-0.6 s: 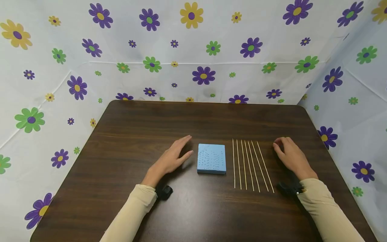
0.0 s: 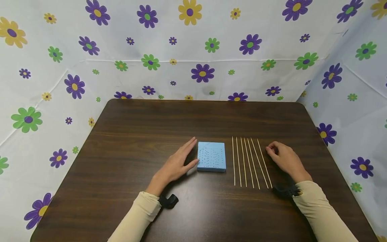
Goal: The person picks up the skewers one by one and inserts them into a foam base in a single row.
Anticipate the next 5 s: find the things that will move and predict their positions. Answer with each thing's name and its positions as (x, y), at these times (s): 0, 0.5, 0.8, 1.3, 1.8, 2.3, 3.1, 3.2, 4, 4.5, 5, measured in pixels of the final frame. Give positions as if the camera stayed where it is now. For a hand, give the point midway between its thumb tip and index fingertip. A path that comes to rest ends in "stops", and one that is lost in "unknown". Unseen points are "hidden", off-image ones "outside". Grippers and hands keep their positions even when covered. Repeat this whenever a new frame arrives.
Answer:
wooden skewer: (265, 163) (265, 163) (264, 164) (265, 164) (264, 165) (264, 164) (266, 163) (266, 163) (273, 159) (260, 149) (242, 145)
right hand: (269, 150) (266, 151) (265, 152) (264, 152) (264, 152) (264, 153) (266, 153) (266, 153) (270, 153) (256, 140) (231, 139)

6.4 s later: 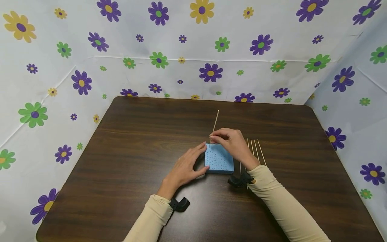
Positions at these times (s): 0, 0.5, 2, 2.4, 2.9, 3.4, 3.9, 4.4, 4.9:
wooden skewer: (264, 157) (264, 157) (266, 165) (267, 165) (268, 166) (272, 167) (271, 155) (260, 147) (241, 144)
right hand: (211, 137) (210, 140) (264, 150) (265, 153) (265, 153) (269, 156) (268, 149) (253, 134) (237, 134)

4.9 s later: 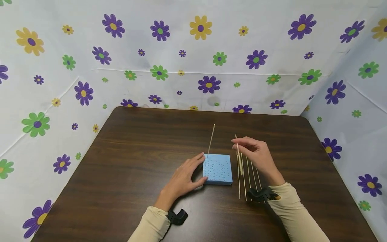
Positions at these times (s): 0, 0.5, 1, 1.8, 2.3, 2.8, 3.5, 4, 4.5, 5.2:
wooden skewer: (239, 155) (221, 132) (218, 135) (217, 137) (215, 137) stops
right hand: (235, 145) (220, 146) (213, 149) (212, 150) (211, 151) (211, 151) (225, 145) (258, 157) (258, 163) (260, 165)

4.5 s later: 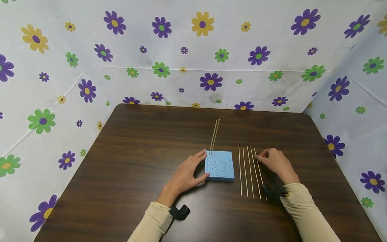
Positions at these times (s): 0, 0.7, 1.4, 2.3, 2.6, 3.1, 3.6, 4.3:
wooden skewer: (260, 174) (261, 173) (270, 165) (248, 128) (231, 129) (220, 132) (217, 135) (217, 136)
right hand: (259, 160) (262, 162) (265, 157) (237, 138) (226, 143) (216, 147) (215, 149) (215, 150)

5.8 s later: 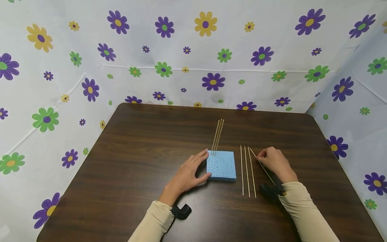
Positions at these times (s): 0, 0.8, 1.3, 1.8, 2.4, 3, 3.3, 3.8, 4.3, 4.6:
wooden skewer: (263, 167) (263, 158) (246, 154) (233, 128) (224, 132) (223, 134) stops
right hand: (259, 161) (259, 145) (242, 142) (227, 142) (221, 145) (220, 147) (220, 147) (220, 149) (246, 145) (254, 151)

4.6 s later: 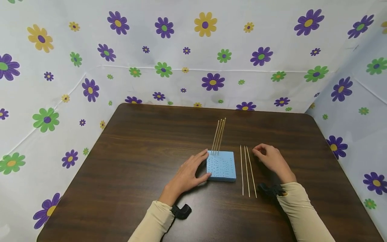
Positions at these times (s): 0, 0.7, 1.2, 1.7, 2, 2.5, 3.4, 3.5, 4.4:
wooden skewer: (252, 172) (251, 172) (255, 172) (263, 173) (257, 154) (250, 152) (229, 132) (229, 132) (224, 136)
right hand: (254, 151) (253, 160) (256, 161) (259, 162) (255, 146) (241, 138) (224, 145) (223, 145) (221, 148)

